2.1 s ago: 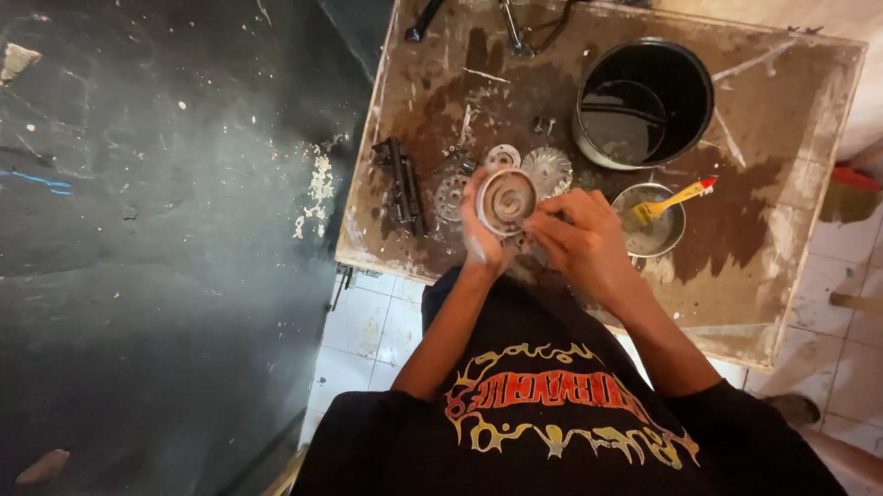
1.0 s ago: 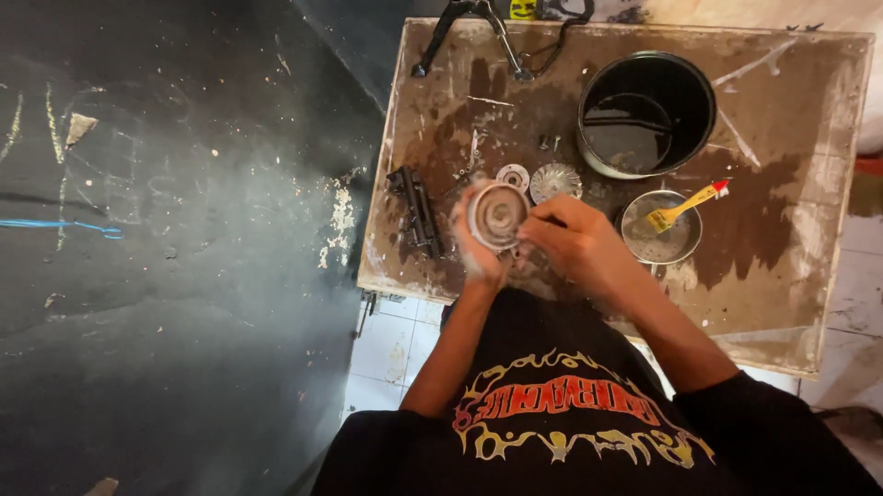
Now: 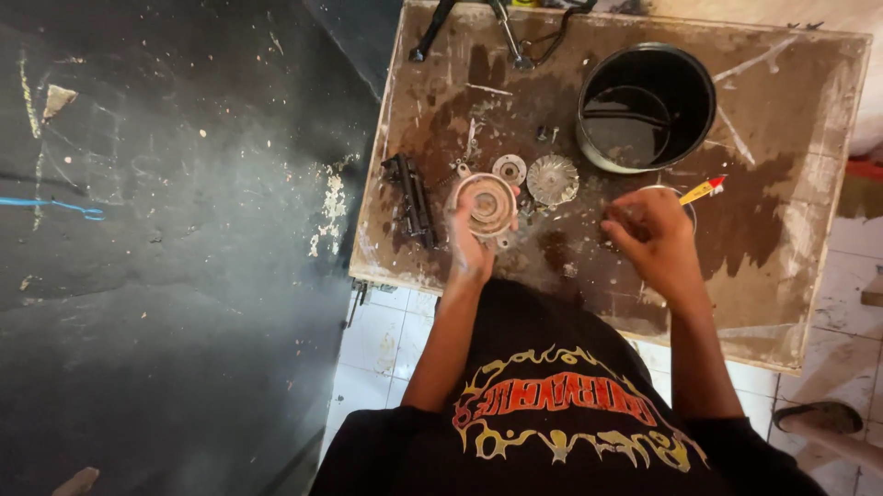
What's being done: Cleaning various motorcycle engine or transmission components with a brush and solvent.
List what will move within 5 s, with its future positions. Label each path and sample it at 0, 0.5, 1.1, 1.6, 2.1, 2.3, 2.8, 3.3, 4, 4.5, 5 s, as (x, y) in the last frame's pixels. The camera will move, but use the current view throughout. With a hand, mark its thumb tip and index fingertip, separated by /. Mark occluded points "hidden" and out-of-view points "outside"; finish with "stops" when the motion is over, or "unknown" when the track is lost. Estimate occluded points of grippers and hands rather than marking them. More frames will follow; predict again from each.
round metal housing cover: (484, 205) (507, 212) (513, 220) (507, 213) (505, 215) (516, 217) (526, 228) (529, 238) (550, 265) (551, 258) (542, 245)
dark red sandpaper piece: (611, 216) (565, 218) (543, 222) (550, 224) (552, 224) (554, 228) (544, 213) (554, 214) (568, 231) (579, 231) (567, 230)
left hand: (463, 189)/(490, 181) (517, 212)/(513, 179) (532, 225)/(519, 184) (528, 216)/(513, 181) (492, 196)/(520, 191) (503, 199)/(529, 193) (492, 195)/(536, 201) (510, 201)/(544, 210) (541, 228)/(573, 225) (552, 256)/(571, 240) (529, 212)/(569, 224)
right hand: (607, 224)/(618, 205) (588, 205)/(609, 203) (549, 243)/(552, 234) (549, 240)/(565, 247) (566, 243)/(576, 239) (545, 240)/(556, 223) (566, 240)/(552, 212) (574, 250)/(543, 219) (566, 262)/(551, 236) (597, 248)/(592, 231) (582, 248)/(582, 241)

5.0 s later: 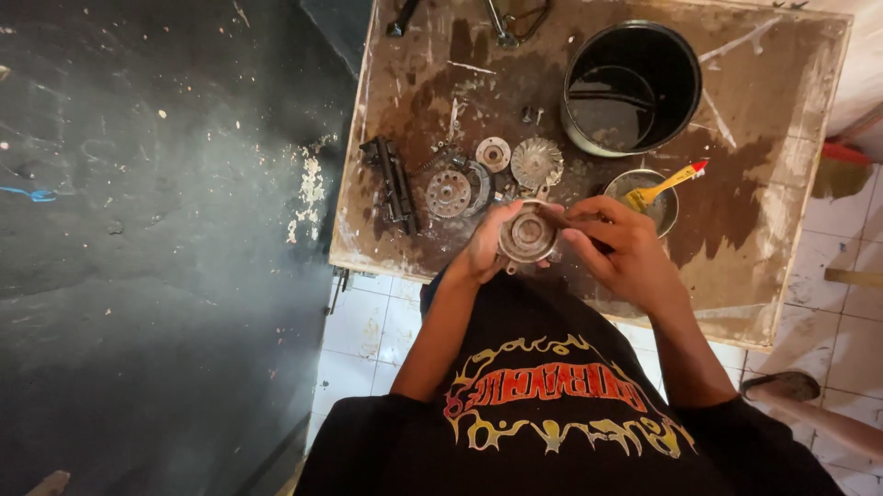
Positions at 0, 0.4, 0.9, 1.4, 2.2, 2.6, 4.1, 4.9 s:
round metal housing cover: (528, 231) (532, 226) (529, 227) (529, 217) (534, 220) (532, 217) (544, 244) (551, 237)
left hand: (516, 198)/(556, 210) (531, 202)/(551, 200) (518, 201)/(534, 195) (544, 221)/(533, 189) (549, 226)/(542, 193) (548, 221)/(539, 189) (559, 255)/(551, 213) (556, 237)/(546, 205)
right hand: (570, 234)/(570, 228) (568, 220)/(578, 212) (565, 227)/(569, 209) (565, 218)/(563, 202) (555, 222)/(547, 197) (555, 218)/(547, 193) (557, 248)/(534, 229) (575, 234)/(573, 223)

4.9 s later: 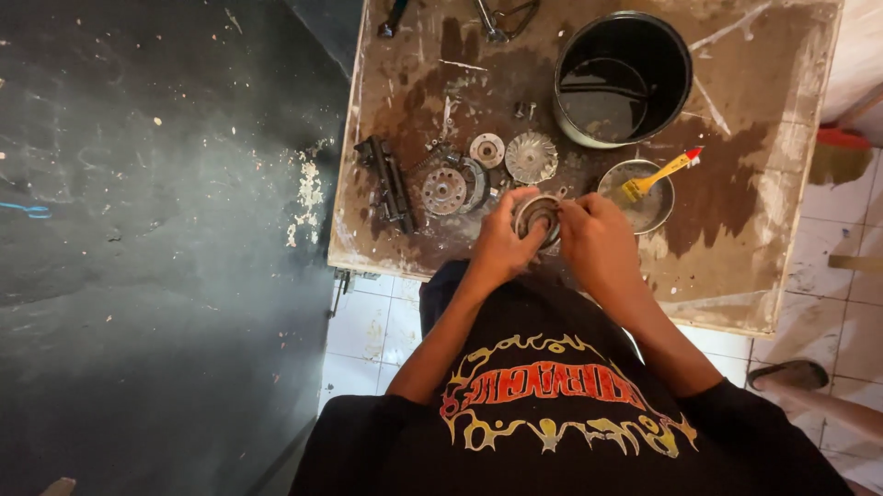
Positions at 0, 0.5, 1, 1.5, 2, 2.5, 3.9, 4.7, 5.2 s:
round metal housing cover: (539, 222) (522, 214) (533, 251) (529, 209) (488, 182) (437, 175) (459, 183) (412, 102) (423, 92)
dark red sandpaper piece: hidden hidden hidden (547, 202) (556, 198) (539, 214) (519, 159) (463, 53) (463, 54)
left hand: (544, 221)/(534, 190) (527, 215)/(521, 193) (534, 256)/(540, 239) (534, 205)/(521, 184) (477, 178)/(489, 159) (403, 171)/(437, 126) (446, 184)/(467, 137) (375, 71)/(432, 71) (406, 82)/(424, 49)
right hand: (563, 217)/(560, 206) (551, 215)/(540, 190) (539, 245)/(517, 234) (551, 210)/(551, 198) (558, 193)/(557, 191) (554, 200)/(563, 194) (515, 176)/(503, 157) (461, 91)/(458, 83) (448, 80)/(481, 23)

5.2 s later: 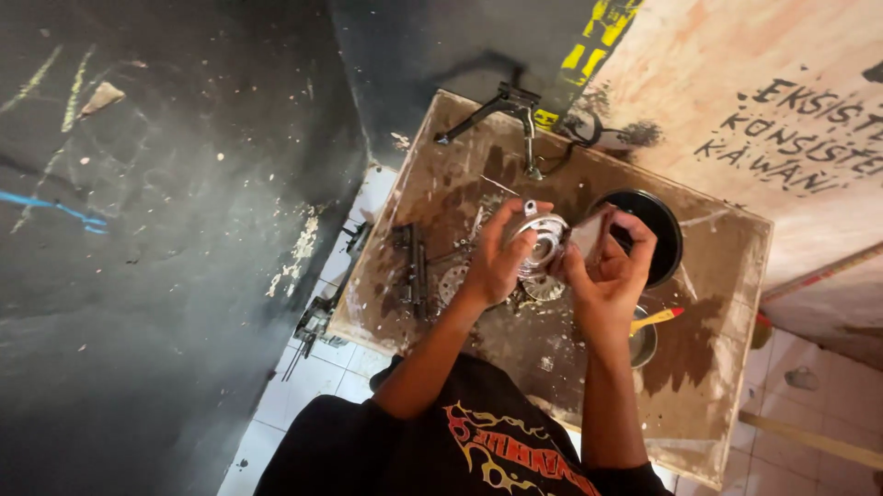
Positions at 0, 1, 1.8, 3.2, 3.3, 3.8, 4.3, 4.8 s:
round metal housing cover: (538, 241) (535, 275) (527, 257) (529, 267) (523, 265) (521, 268) (525, 278) (526, 276)
dark red sandpaper piece: (589, 231) (566, 256) (554, 262) (565, 248) (556, 257) (543, 265) (560, 248) (538, 296)
left hand: (533, 233)/(544, 208) (546, 261)/(549, 240) (537, 251)/(542, 234) (533, 266)/(534, 235) (530, 265)/(524, 235) (532, 279)/(520, 246) (506, 256)/(530, 248) (504, 270)/(523, 245)
right hand: (571, 245)/(612, 217) (563, 256)/(571, 251) (540, 281)/(552, 286) (554, 254)/(570, 262) (539, 272)/(555, 280) (529, 280)/(533, 285) (551, 271)/(565, 273) (525, 308)/(539, 321)

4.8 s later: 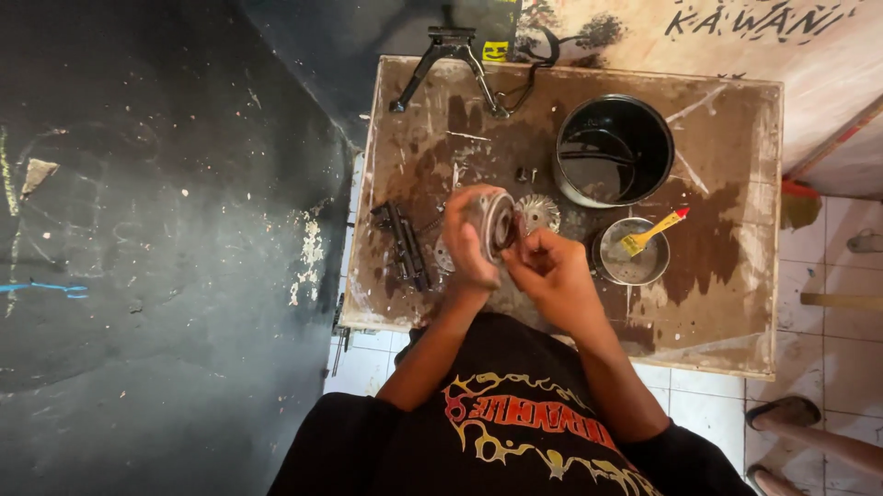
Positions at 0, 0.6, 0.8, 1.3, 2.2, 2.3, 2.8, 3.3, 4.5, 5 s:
round metal housing cover: (494, 226) (511, 214) (511, 214) (475, 207) (473, 219) (479, 221) (471, 220) (463, 205) (475, 216) (491, 222)
dark red sandpaper piece: (516, 241) (521, 220) (506, 240) (491, 206) (494, 205) (492, 219) (497, 206) (510, 244) (537, 219) (523, 216)
left hand: (468, 227)/(483, 194) (481, 199)/(515, 184) (473, 196)/(508, 184) (450, 201)/(476, 181) (460, 218)/(478, 190) (453, 223)/(472, 193) (461, 220)/(472, 188) (416, 192)/(457, 170) (475, 205)/(474, 182) (509, 221)/(492, 195)
right hand: (507, 257)/(523, 266) (507, 230)/(521, 239) (509, 251)/(521, 247) (484, 230)/(501, 239) (485, 227)/(501, 240) (485, 243)/(493, 252) (490, 227)/(505, 239) (519, 263)/(511, 248) (552, 227)/(548, 242) (524, 214)/(530, 232)

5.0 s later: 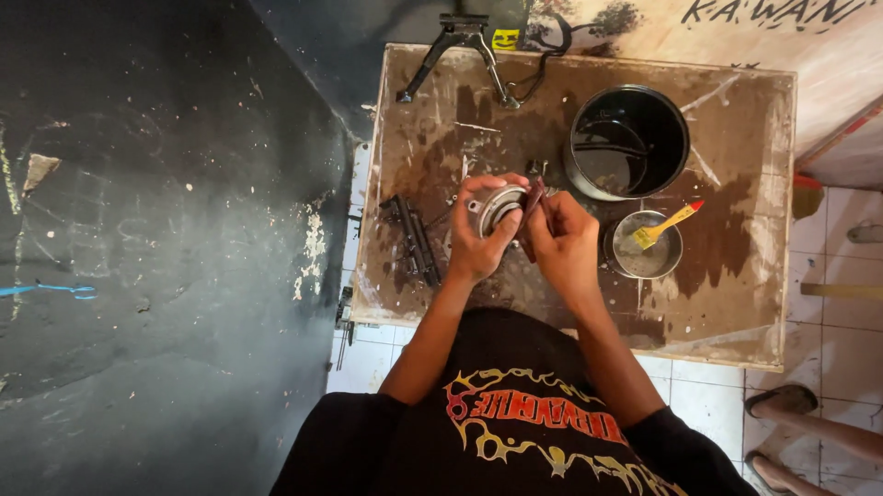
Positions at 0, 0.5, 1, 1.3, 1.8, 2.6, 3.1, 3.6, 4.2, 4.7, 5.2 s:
round metal housing cover: (499, 214) (499, 213) (501, 222) (492, 216) (500, 216) (507, 226) (520, 223) (525, 232) (541, 257) (523, 226) (518, 228)
dark red sandpaper piece: (533, 207) (524, 223) (523, 198) (524, 205) (519, 233) (508, 197) (514, 199) (544, 208) (532, 227) (540, 233) (541, 249)
left hand: (518, 212)/(501, 186) (514, 210)/(494, 185) (508, 208)/(510, 190) (501, 211)/(503, 189) (511, 214)/(502, 187) (469, 179)/(532, 205) (512, 243)/(524, 194) (501, 237)/(546, 220) (527, 258)/(560, 254) (545, 242)/(525, 196) (522, 267)/(515, 204)
right hand: (533, 205)/(540, 223) (516, 227)/(528, 247) (527, 214)/(540, 217) (518, 220)/(532, 228) (508, 236)/(517, 259) (535, 216)/(530, 201) (534, 215)/(530, 200) (548, 221)/(545, 202) (571, 238)/(541, 218) (540, 242)/(557, 269) (540, 258)/(553, 290)

